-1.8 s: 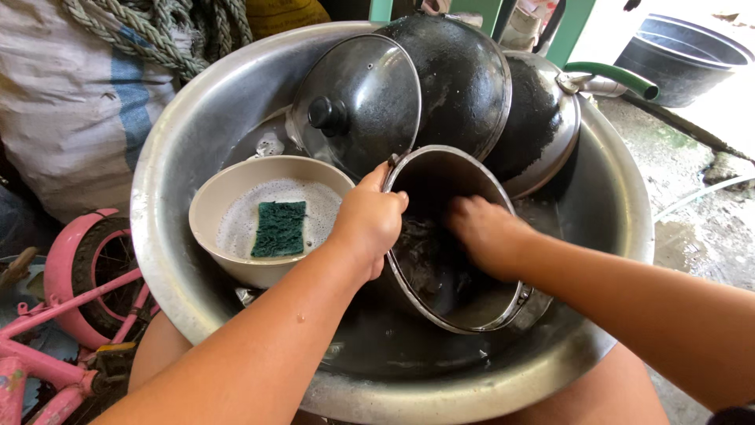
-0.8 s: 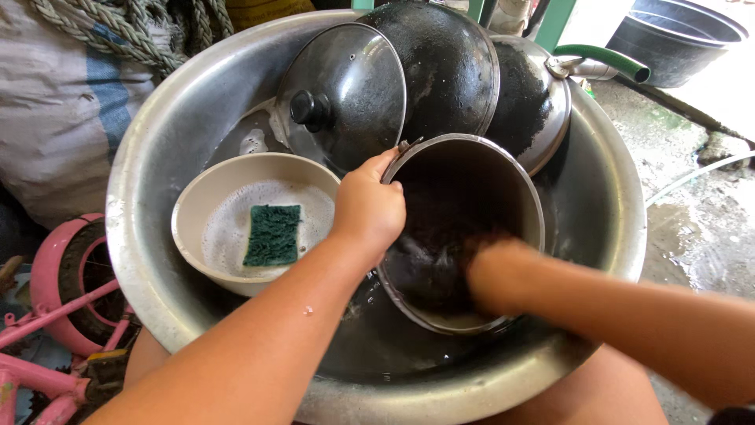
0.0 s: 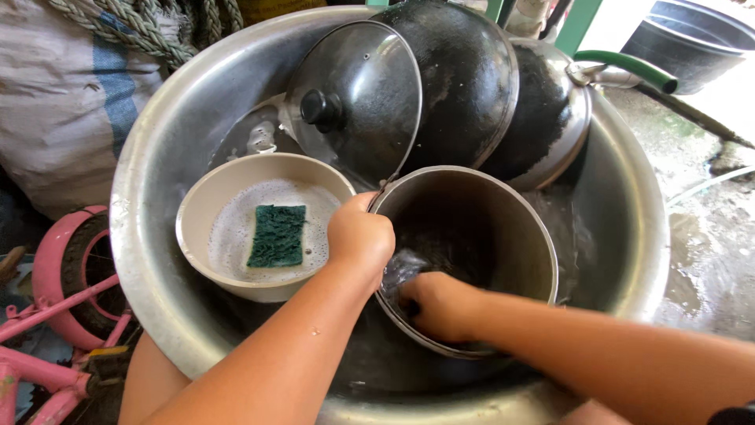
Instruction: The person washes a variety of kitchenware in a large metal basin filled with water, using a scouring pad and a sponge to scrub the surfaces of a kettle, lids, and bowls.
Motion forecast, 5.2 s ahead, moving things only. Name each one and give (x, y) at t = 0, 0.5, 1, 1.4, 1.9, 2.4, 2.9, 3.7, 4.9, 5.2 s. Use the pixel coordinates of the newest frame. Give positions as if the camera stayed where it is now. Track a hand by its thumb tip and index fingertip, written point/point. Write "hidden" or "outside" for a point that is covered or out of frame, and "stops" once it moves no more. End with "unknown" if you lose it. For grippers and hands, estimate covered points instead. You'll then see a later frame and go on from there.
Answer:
metal pot with wire handle: (465, 260) (469, 258) (476, 258) (463, 260) (478, 259) (476, 264) (490, 248) (457, 258) (444, 257) (452, 262)
left hand: (377, 226)/(387, 196) (381, 228)/(396, 202) (393, 234)/(402, 199) (381, 243)/(392, 206) (385, 252)/(393, 212) (372, 200)/(387, 200) (367, 207)/(382, 218) (379, 206)/(397, 179) (417, 176)/(421, 173) (407, 189)/(410, 170)
right hand: (419, 323)/(403, 310) (446, 231)/(436, 223) (413, 287)/(394, 273) (458, 256)/(453, 245) (423, 217)/(429, 227) (405, 253)/(399, 261) (398, 178)/(405, 187) (502, 338)/(489, 329) (493, 287)/(462, 277) (421, 241)/(409, 222)

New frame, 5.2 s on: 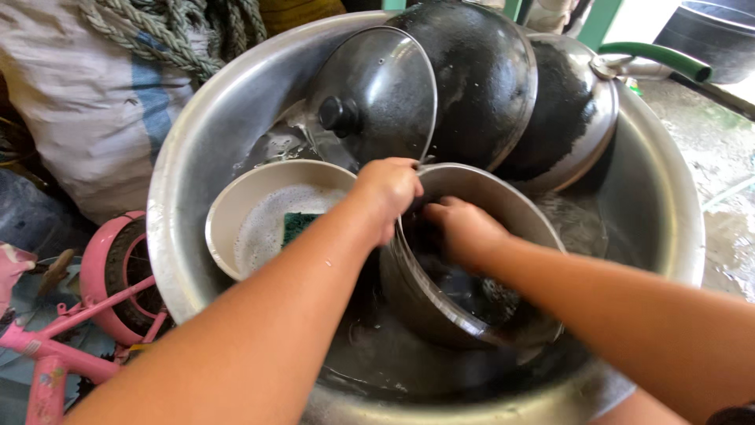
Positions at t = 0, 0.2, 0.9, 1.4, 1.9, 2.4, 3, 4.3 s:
metal pot with wire handle: (470, 257) (473, 255) (482, 249) (482, 253) (506, 244) (488, 246) (479, 234) (467, 233)
left hand: (422, 184)/(425, 166) (401, 197)/(410, 167) (397, 208)/(399, 173) (400, 213)/(406, 178) (438, 216)/(423, 190) (458, 328)/(422, 309) (416, 300)/(424, 308) (416, 313)/(420, 317)
right hand: (438, 238)/(425, 219) (398, 270)/(385, 253) (419, 266)/(408, 261) (464, 251)/(458, 251) (484, 276)/(479, 273) (518, 285)/(495, 276) (426, 271)/(418, 269) (414, 266)/(403, 259)

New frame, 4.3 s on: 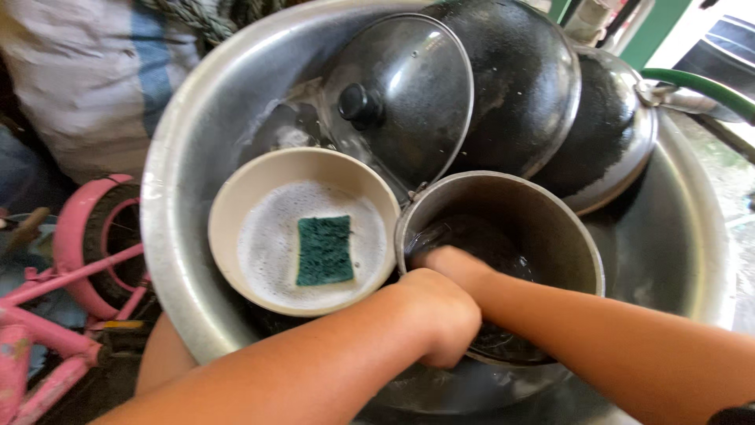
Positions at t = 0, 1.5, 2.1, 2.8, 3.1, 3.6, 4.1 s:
metal pot with wire handle: (500, 267) (498, 267) (505, 275) (528, 299) (547, 345) (522, 251) (501, 251)
steel wool scourer: hidden (414, 226) (390, 227) (632, 221) (621, 214) (596, 196) (562, 173)
left hand: (435, 349)/(436, 352) (422, 342)/(430, 346) (426, 352)/(430, 354) (520, 390)/(505, 359) (574, 292)/(536, 285) (463, 142)/(461, 176) (426, 161)/(432, 184)
right hand: (426, 285)/(414, 275) (428, 220)/(430, 211) (412, 228)/(404, 211) (631, 194)/(632, 190) (581, 248)/(578, 227) (553, 327)/(538, 313) (587, 185)/(567, 161)

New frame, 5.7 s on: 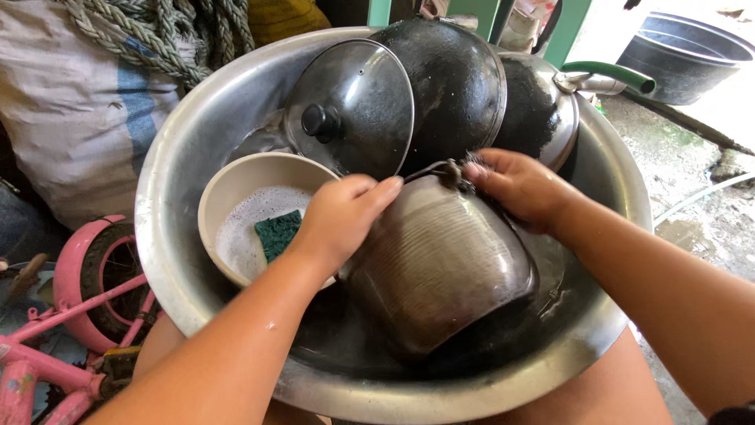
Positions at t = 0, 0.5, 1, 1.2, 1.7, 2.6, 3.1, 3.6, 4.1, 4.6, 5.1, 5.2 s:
metal pot with wire handle: (439, 262) (442, 244) (440, 246) (443, 246) (442, 252) (464, 268) (474, 258) (467, 265) (428, 262) (429, 246) (438, 250) (438, 250)
steel wool scourer: (468, 169) (489, 187) (471, 179) (468, 165) (455, 170) hidden hidden hidden (506, 221) (453, 163) (451, 153) (449, 155)
left hand: (392, 185)/(381, 206) (398, 149)/(388, 172) (402, 159)/(397, 179) (403, 161)/(397, 182) (407, 162)/(400, 185) (455, 212)/(425, 238) (397, 239)/(369, 277) (448, 195)/(432, 200) (418, 167)/(400, 195) (381, 127)/(384, 168) (394, 128)/(399, 166) (394, 128)/(397, 163)
right hand: (467, 170)/(459, 178) (463, 188)/(464, 175) (445, 184)/(451, 175) (445, 168)/(451, 166) (453, 164)/(446, 166) (463, 174)/(468, 188) (468, 169)/(488, 183) (465, 163)/(471, 181) (500, 232)/(511, 227) (452, 167)/(448, 154) (432, 164)/(438, 156) (430, 162)/(438, 154)

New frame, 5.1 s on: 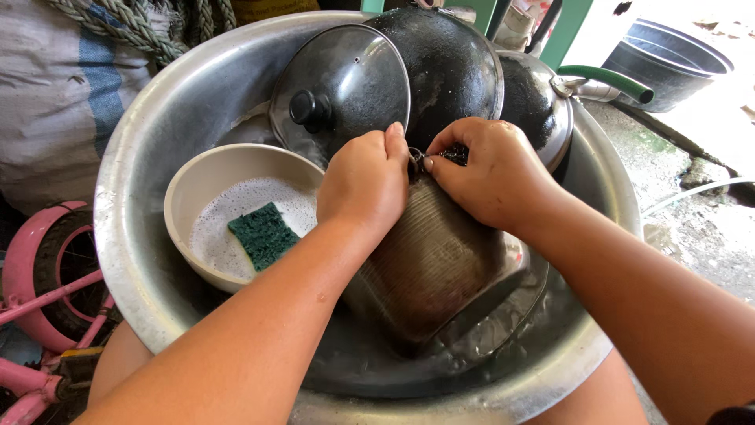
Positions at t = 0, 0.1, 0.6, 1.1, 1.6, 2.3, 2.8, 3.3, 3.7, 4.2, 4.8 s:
metal pot with wire handle: (434, 257) (433, 257) (437, 258) (437, 257) (437, 259) (434, 259) (431, 258) (428, 254) (429, 253) (426, 261) (423, 278)
steel wool scourer: (452, 155) (450, 157) (448, 152) (449, 155) (450, 156) (447, 159) (444, 148) (442, 152) (454, 159) (480, 182) (403, 190)
left hand: (393, 125)/(395, 166) (393, 125)/(392, 163) (392, 128)/(387, 161) (394, 129)/(389, 163) (396, 129)/(391, 164) (399, 130)/(394, 165) (391, 128)/(387, 165) (386, 129)/(384, 164) (372, 131)/(368, 168) (352, 147)/(350, 187) (381, 152)/(368, 195)
right hand: (431, 166)/(438, 157) (430, 164)/(437, 155) (432, 162)/(436, 153) (435, 165)/(441, 157) (432, 167)/(438, 163) (430, 160)/(438, 156) (427, 151)/(436, 150) (421, 161)/(426, 155) (456, 161)/(457, 160) (485, 169)/(471, 175) (398, 149)/(405, 147)

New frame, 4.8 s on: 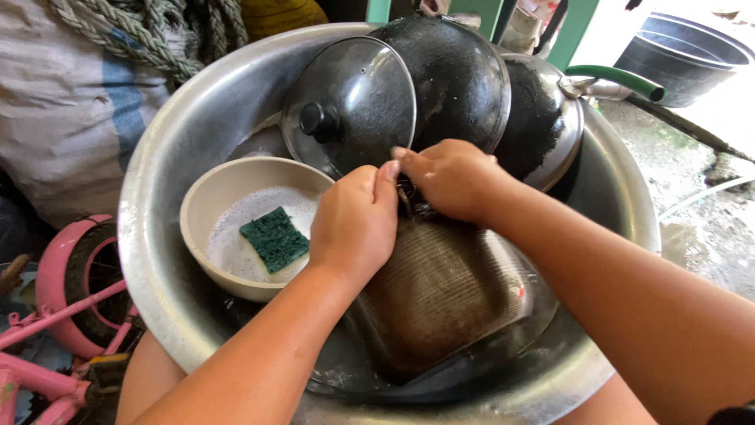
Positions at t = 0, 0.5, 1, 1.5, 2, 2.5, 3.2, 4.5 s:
metal pot with wire handle: (434, 283) (427, 286) (438, 282) (438, 285) (433, 286) (435, 277) (414, 279) (415, 280)
steel wool scourer: (413, 196) (405, 211) (486, 200) (453, 184) (466, 182) (478, 215) hidden (462, 201)
left hand: (389, 161)/(378, 203) (379, 170)/(369, 209) (398, 173)/(384, 207) (408, 157)/(401, 218) (422, 184)/(383, 237) (415, 187)/(377, 236) (368, 161)/(360, 213) (366, 189)/(337, 242)
right hand: (407, 156)/(415, 153) (423, 154)/(426, 179) (463, 158)/(455, 182) (444, 144)/(442, 169) (476, 143)/(474, 168) (472, 206)/(464, 229) (407, 196)/(387, 155) (457, 203)/(440, 191)

